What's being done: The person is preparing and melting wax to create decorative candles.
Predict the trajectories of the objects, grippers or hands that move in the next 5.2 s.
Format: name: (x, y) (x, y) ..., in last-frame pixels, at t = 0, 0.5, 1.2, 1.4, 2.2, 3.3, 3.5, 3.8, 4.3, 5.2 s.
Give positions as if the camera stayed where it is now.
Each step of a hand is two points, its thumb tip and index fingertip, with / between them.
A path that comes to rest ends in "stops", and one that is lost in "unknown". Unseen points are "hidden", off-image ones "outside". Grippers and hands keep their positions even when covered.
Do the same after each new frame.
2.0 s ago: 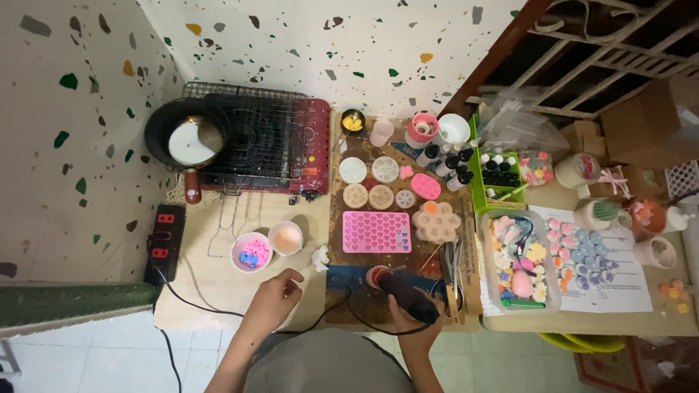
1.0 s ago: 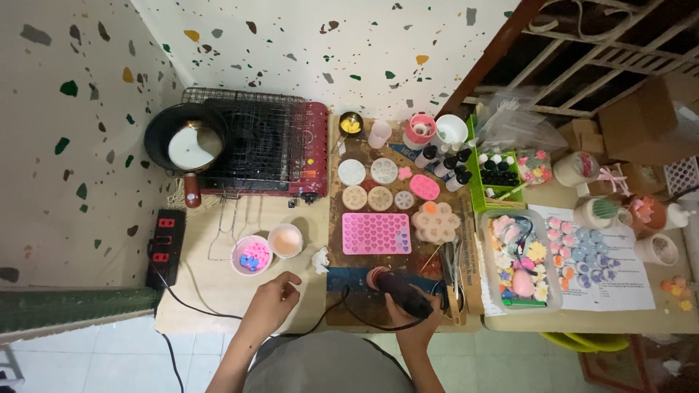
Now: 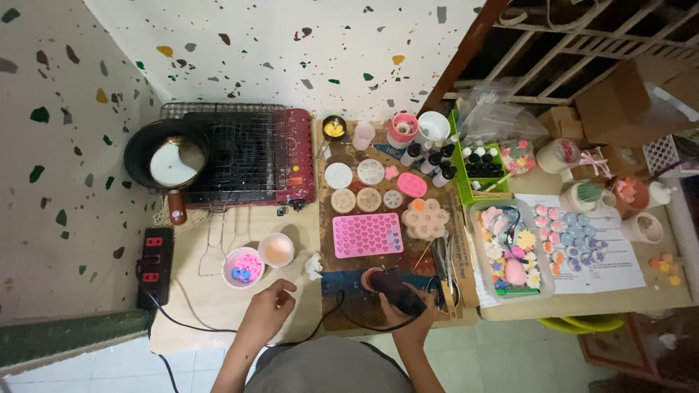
left hand: (290, 301)/(292, 291) (290, 301)/(292, 291) (290, 301)/(292, 291) (290, 302)/(293, 291) (288, 302)/(290, 292) (273, 299)/(277, 289) (274, 300)/(278, 289) (274, 300)/(278, 289) (273, 302)/(277, 291) (276, 305)/(282, 293)

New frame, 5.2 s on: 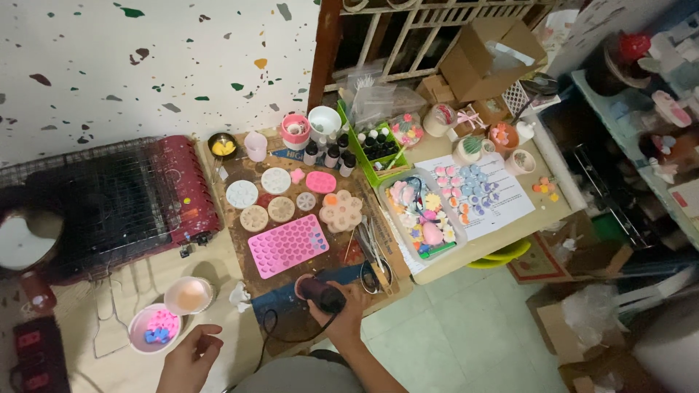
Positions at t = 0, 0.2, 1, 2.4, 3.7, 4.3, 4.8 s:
black corded heat gun: (322, 295) (321, 294) (345, 300) (282, 308) (276, 306) stops
left hand: (214, 347)/(218, 332) (214, 347)/(217, 332) (220, 343)/(221, 329) (290, 321)/(275, 296) (286, 314)/(270, 293) stops
right hand: (310, 304)/(329, 285) (310, 303)/(328, 283) (330, 304)/(355, 292) (324, 281)/(330, 275) (320, 294)/(317, 287) stops

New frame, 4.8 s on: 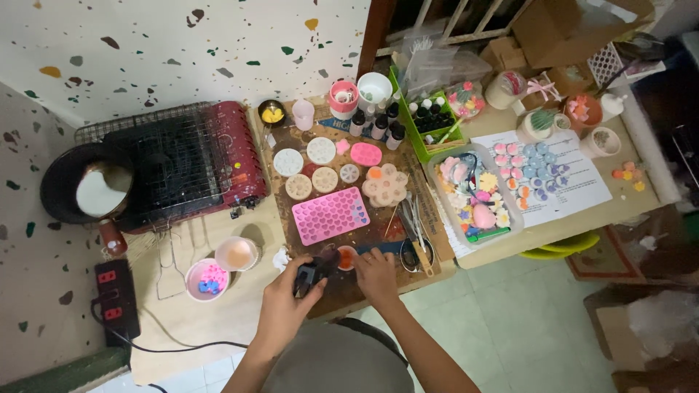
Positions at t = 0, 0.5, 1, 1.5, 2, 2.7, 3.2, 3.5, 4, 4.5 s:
black corded heat gun: (313, 272) (312, 271) (310, 270) (311, 269) (313, 270) (315, 269) (315, 270) (315, 269) (321, 267) (333, 262)
left hand: (322, 282)/(308, 259) (321, 282)/(307, 257) (320, 280)/(305, 258) (321, 279)/(306, 256) (321, 279)/(307, 255) (324, 280)/(310, 257) (324, 278)/(310, 254) (325, 277)/(310, 254) (331, 276)/(318, 253) (344, 272)/(333, 248)

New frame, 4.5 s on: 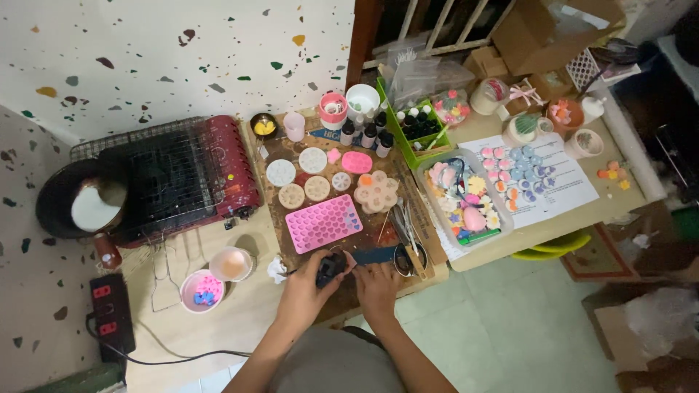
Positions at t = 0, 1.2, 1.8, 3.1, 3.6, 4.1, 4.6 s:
right hand: (356, 274)/(356, 267) (355, 277)/(355, 271) (354, 272)/(356, 269) (353, 271)/(356, 269) (353, 272)/(354, 270) (351, 272)/(354, 273) (366, 283)/(369, 276)

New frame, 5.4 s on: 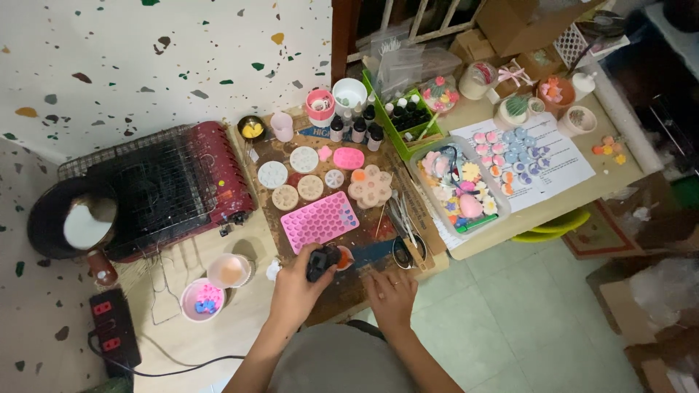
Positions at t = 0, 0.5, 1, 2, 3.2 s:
right hand: (368, 279)/(371, 273) (367, 277)/(371, 271) (366, 276)/(369, 270) (357, 276)/(360, 271) (348, 271)/(349, 265)

